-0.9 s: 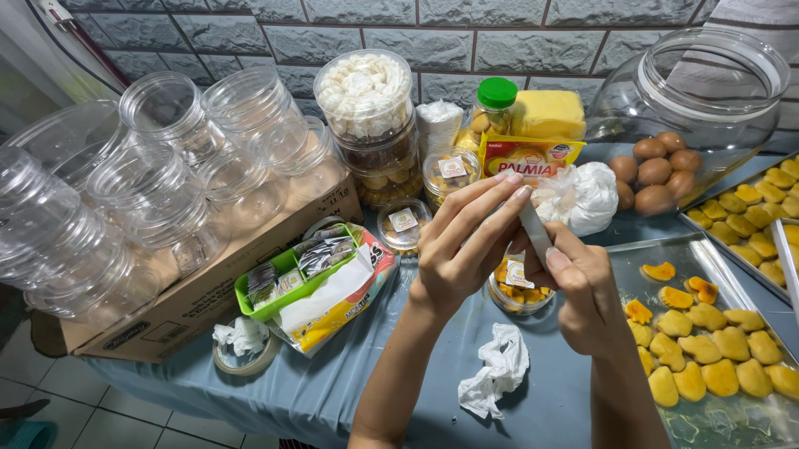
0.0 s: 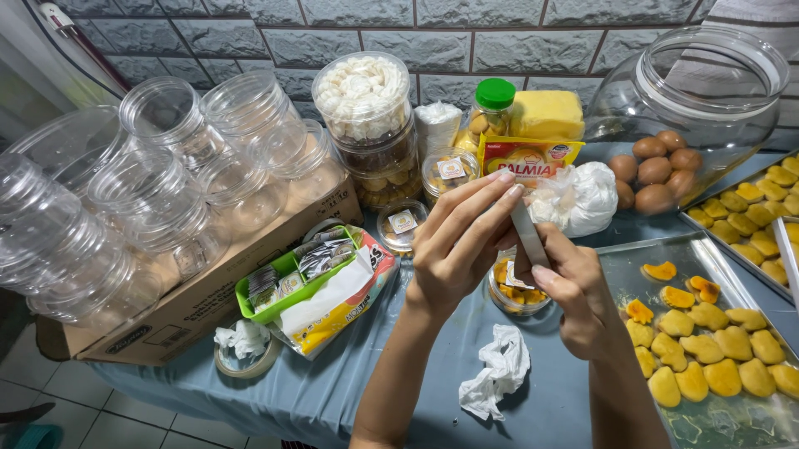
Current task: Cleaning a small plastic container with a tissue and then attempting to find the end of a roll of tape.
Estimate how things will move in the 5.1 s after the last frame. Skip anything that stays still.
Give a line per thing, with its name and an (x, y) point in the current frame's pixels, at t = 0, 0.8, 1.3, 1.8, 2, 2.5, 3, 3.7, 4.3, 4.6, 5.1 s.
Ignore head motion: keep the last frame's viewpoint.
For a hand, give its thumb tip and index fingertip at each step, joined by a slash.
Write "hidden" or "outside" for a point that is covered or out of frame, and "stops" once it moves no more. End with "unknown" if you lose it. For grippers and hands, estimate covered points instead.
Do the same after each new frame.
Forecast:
roll of clear tape: (527, 237) (516, 241) (520, 247) (505, 243) (500, 238) (485, 221) (505, 235) (500, 261) (537, 314) (520, 278) (542, 286)
left hand: (512, 228)/(522, 192) (496, 201)/(512, 177) (513, 201)/(530, 183) (509, 202)/(527, 185) (503, 201)/(520, 181) (461, 187)/(471, 162) (490, 206)/(504, 181) (489, 236)/(495, 209) (503, 257)/(513, 224) (551, 329)/(559, 239) (565, 302)/(585, 289)
right hand: (536, 270)/(508, 268) (555, 245)/(562, 212) (557, 241)/(568, 239) (557, 240)/(552, 250) (550, 234)/(545, 246) (530, 250)/(549, 200) (544, 233)/(545, 244) (563, 256)/(558, 260) (552, 239)/(559, 248) (560, 238)/(570, 246) (595, 217)/(596, 231)

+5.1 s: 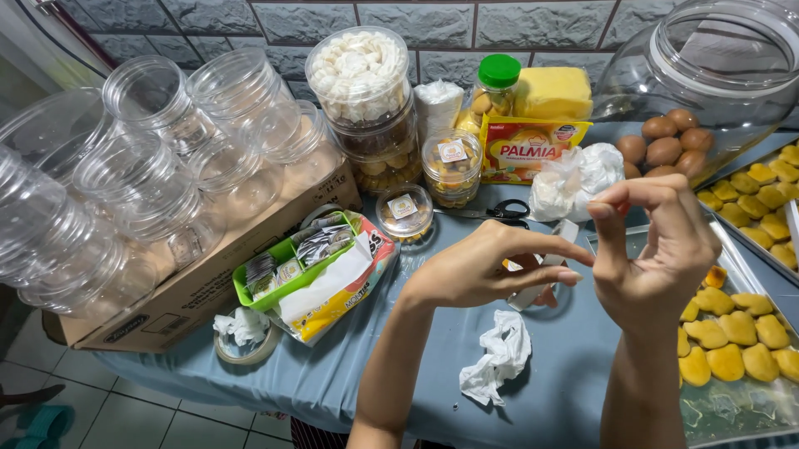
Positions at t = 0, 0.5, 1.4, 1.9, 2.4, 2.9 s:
roll of clear tape: (546, 266) (522, 266) (504, 214) (502, 225) stops
left hand: (570, 281)/(591, 268) (556, 236)/(584, 253) (517, 207)/(545, 156) (522, 199)/(553, 170) (527, 189)/(565, 204) (517, 190)/(560, 214)
right hand: (604, 192)/(604, 208) (578, 186)/(579, 187) (499, 225)/(499, 222) (497, 225)/(497, 218) (515, 224)/(513, 217) (516, 219)/(511, 205)

